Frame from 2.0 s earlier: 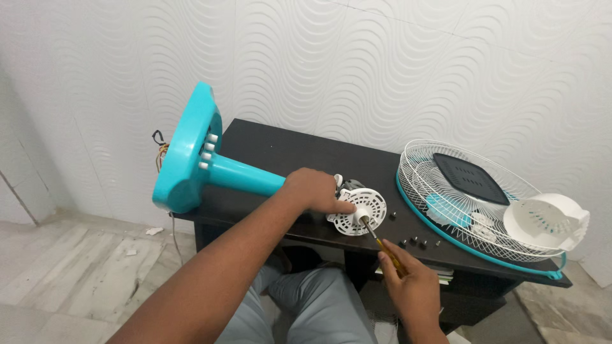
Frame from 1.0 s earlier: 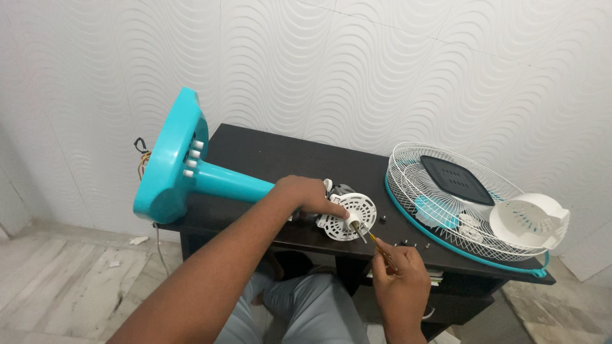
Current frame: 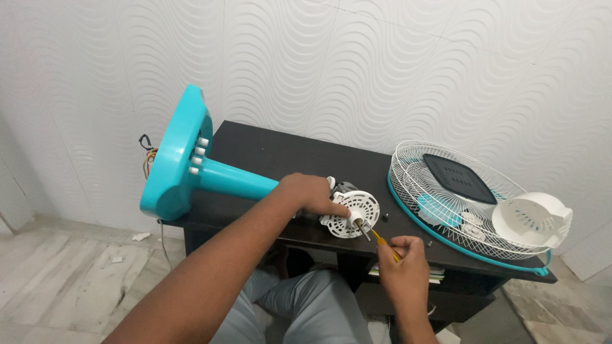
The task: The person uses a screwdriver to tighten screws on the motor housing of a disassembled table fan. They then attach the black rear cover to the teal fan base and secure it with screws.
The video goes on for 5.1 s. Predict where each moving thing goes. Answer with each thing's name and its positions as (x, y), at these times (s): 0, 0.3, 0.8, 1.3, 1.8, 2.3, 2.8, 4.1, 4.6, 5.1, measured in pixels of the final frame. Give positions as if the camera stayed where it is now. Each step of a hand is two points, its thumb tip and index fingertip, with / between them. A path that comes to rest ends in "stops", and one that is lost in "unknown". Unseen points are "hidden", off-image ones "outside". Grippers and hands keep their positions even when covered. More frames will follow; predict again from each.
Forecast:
right hand: (384, 243)/(397, 241) (383, 246)/(382, 255) (382, 246)/(390, 243) (403, 239)/(398, 240) (386, 250)/(394, 248) (383, 246)/(393, 245) (390, 231)/(388, 250) (383, 244)/(391, 239) (372, 242)/(392, 232) (379, 239)/(379, 248)

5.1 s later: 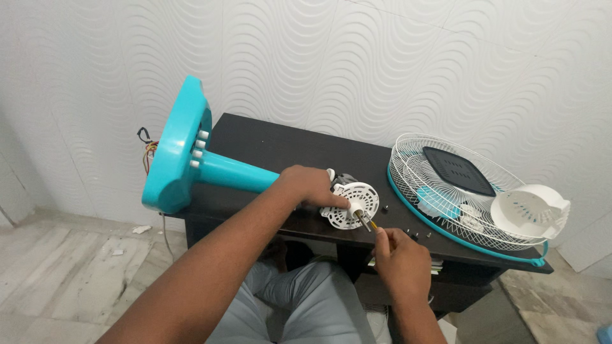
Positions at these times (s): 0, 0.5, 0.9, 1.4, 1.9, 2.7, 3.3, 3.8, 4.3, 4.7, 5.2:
right hand: (380, 233)/(379, 241) (381, 233)/(386, 238) (378, 230)/(383, 228) (378, 238)/(388, 231) (379, 232)/(382, 225) (376, 238)/(378, 227) (376, 230)/(378, 224) (381, 229)/(382, 230) (378, 223)/(374, 229) (379, 226)/(376, 233) (375, 224)/(375, 227)

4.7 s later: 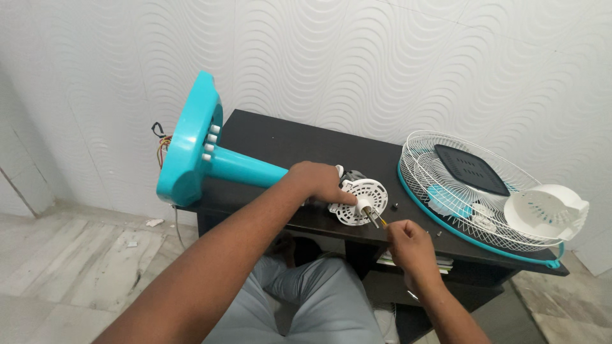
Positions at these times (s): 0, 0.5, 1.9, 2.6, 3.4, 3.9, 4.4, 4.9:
yellow-handled screwdriver: (383, 223) (380, 220) (377, 220) (393, 277) (412, 288) (472, 233) (467, 232) (456, 267)
small silver screw: (439, 233) (439, 233) (439, 233) (439, 233) (439, 233) (439, 233) (434, 243) (429, 254)
left hand: (353, 206)/(326, 193) (352, 207)/(326, 193) (351, 208)/(326, 192) (365, 189)/(334, 188) (363, 191)/(330, 179) (352, 195)/(343, 170) (355, 186)/(335, 179) (336, 196)/(342, 171)
right hand: (389, 226)/(385, 232) (384, 223)/(384, 226) (382, 222)/(373, 224) (387, 299)/(389, 278) (391, 293)/(391, 285) (449, 237)/(457, 230) (441, 237)/(447, 234) (425, 261)/(432, 253)

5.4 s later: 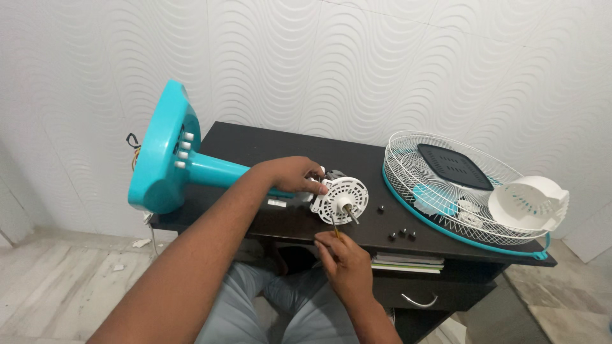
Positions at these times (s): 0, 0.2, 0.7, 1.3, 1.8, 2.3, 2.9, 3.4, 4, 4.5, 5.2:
yellow-handled screwdriver: (337, 232) (329, 224) (340, 222) (375, 195) (365, 198) (367, 203) (365, 201) (365, 196) (365, 198) (368, 198) (362, 196)
right hand: (318, 246)/(319, 237) (312, 236)/(311, 228) (314, 233)/(319, 224) (344, 205)/(351, 196) (333, 206)/(339, 201) stops

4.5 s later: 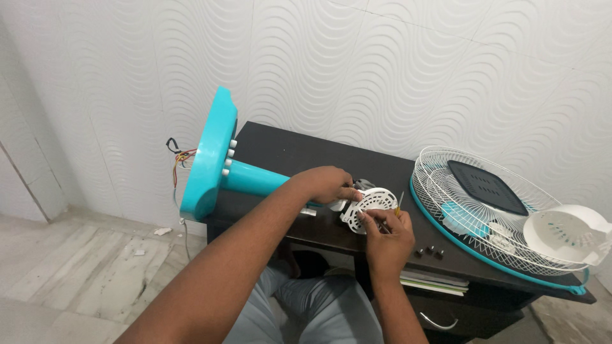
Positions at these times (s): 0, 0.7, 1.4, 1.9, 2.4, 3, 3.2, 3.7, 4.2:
yellow-handled screwdriver: (398, 211) (392, 209) (392, 208) (392, 208) (389, 206) (386, 206) (387, 206) (394, 204) (400, 222)
right hand: (360, 215)/(368, 212) (363, 218)/(367, 210) (363, 217)/(367, 211) (362, 216)/(367, 211) (361, 216)/(366, 211) (362, 216)/(368, 210) (363, 214)/(368, 209) (365, 215)/(371, 211) (397, 228)/(404, 215)

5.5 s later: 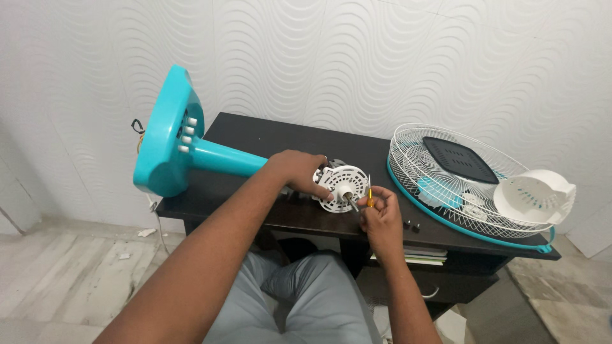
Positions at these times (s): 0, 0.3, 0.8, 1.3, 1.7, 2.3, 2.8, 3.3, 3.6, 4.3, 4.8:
yellow-handled screwdriver: (370, 201) (370, 200) (370, 198) (365, 188) (364, 191) (357, 189) (357, 207) stops
left hand: (328, 202)/(321, 167) (332, 201)/(321, 167) (332, 202)/(321, 166) (332, 202)/(324, 154) (331, 202)/(322, 154) (333, 203)/(311, 180) (331, 203)/(307, 182) (331, 203)/(313, 171) stops
right hand: (366, 208)/(372, 189) (364, 207)/(372, 189) (363, 203)/(375, 191) (363, 198)/(364, 186) (369, 202)/(362, 186) (361, 200)/(364, 193) (355, 212)/(362, 204) (356, 215)/(362, 211) (355, 218)/(361, 208) stops

